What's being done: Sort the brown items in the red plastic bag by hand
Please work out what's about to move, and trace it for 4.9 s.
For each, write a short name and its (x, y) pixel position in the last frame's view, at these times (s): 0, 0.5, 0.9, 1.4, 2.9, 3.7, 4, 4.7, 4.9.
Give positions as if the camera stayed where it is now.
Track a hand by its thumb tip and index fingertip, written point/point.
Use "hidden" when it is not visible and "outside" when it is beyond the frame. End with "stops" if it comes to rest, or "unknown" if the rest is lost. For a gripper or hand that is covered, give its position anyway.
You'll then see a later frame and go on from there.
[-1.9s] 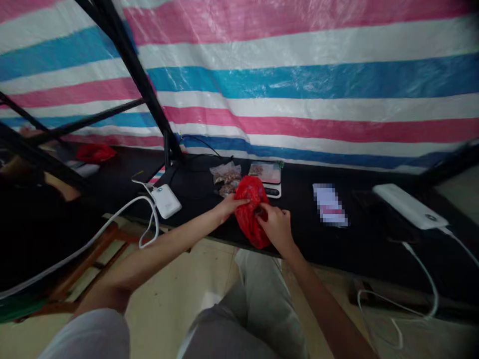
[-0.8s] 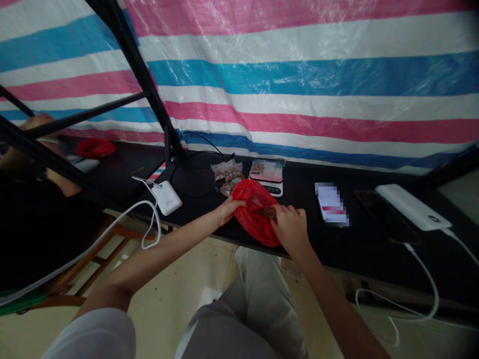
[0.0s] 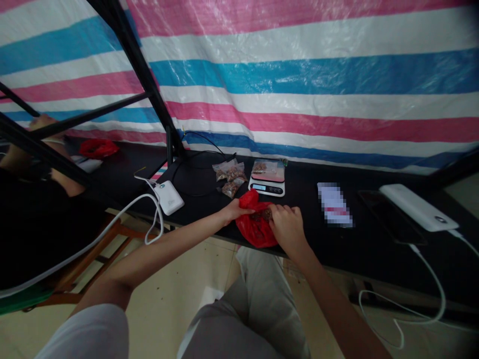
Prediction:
red plastic bag: (256, 221) (255, 217) (253, 211) (253, 209) (249, 213) (252, 214) (252, 215) (255, 210) (254, 208)
left hand: (258, 212)/(256, 207) (256, 202)/(255, 198) (256, 195)/(255, 191) (259, 194)/(257, 189) (256, 207)/(254, 198) (245, 206)/(242, 199) (256, 212)/(254, 206) (255, 200)/(255, 195) (255, 198)/(254, 194)
right hand: (273, 217)/(270, 211) (271, 213)/(267, 212) (266, 215)/(263, 207) (264, 214)/(262, 206) (263, 215)/(262, 207) (274, 217)/(271, 213) (273, 216)/(270, 214) (271, 215)/(270, 211) (269, 214)/(267, 208)

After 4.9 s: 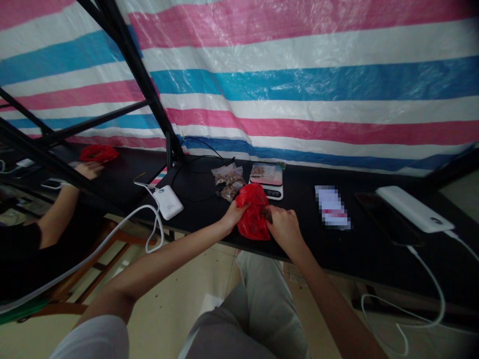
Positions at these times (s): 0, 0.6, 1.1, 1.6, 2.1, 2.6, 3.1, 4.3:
red plastic bag: (253, 211) (246, 203) (250, 204) (246, 204) (250, 206) (254, 209) (250, 203) (250, 199)
small packet of brown pieces: (266, 212) (264, 202) (255, 218) (259, 216) stops
left hand: (254, 202)/(252, 198) (245, 196)/(243, 193) (241, 208)/(241, 204) (234, 210)/(235, 208) (248, 221)/(247, 206) (251, 215)/(249, 213) (248, 207)/(246, 198) (245, 200)/(246, 196)
right hand: (268, 218)/(265, 211) (263, 208)/(262, 196) (258, 223)/(256, 217) (264, 221)/(260, 215) (265, 224)/(261, 216) (266, 224)/(263, 216) (263, 223)/(261, 215) (264, 220)/(262, 211)

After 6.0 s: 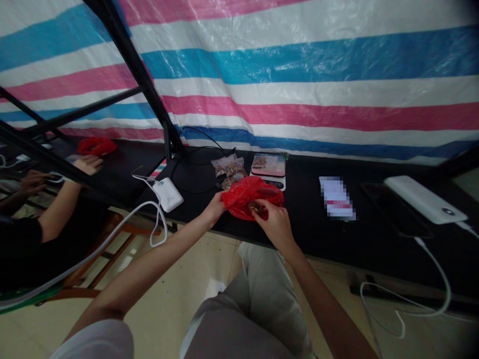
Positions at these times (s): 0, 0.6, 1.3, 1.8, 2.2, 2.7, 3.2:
red plastic bag: (251, 196) (245, 197) (238, 210) (229, 203) (231, 201) (228, 199) (223, 200)
small packet of brown pieces: (255, 206) (257, 218) (262, 213) (256, 207) (257, 204) (250, 199) (231, 205)
left hand: (242, 201)/(241, 193) (232, 217)/(242, 213) (226, 216)/(233, 201) unknown
right hand: (255, 212)/(255, 202) (258, 223)/(256, 214) (263, 219)/(263, 209) (256, 210)/(256, 203) (257, 209)/(257, 200) (250, 202)/(250, 193) (229, 210)/(229, 201)

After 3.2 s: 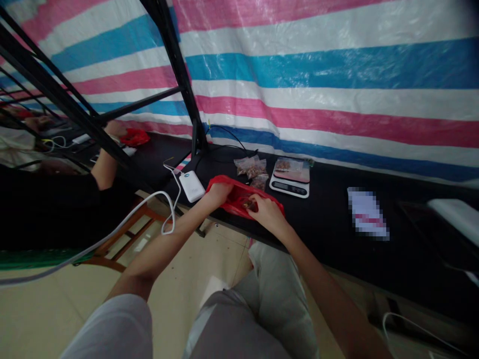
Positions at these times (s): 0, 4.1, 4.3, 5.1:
small packet of brown pieces: (250, 204) (267, 223) stops
right hand: (249, 209)/(249, 200) (268, 232)/(269, 223) stops

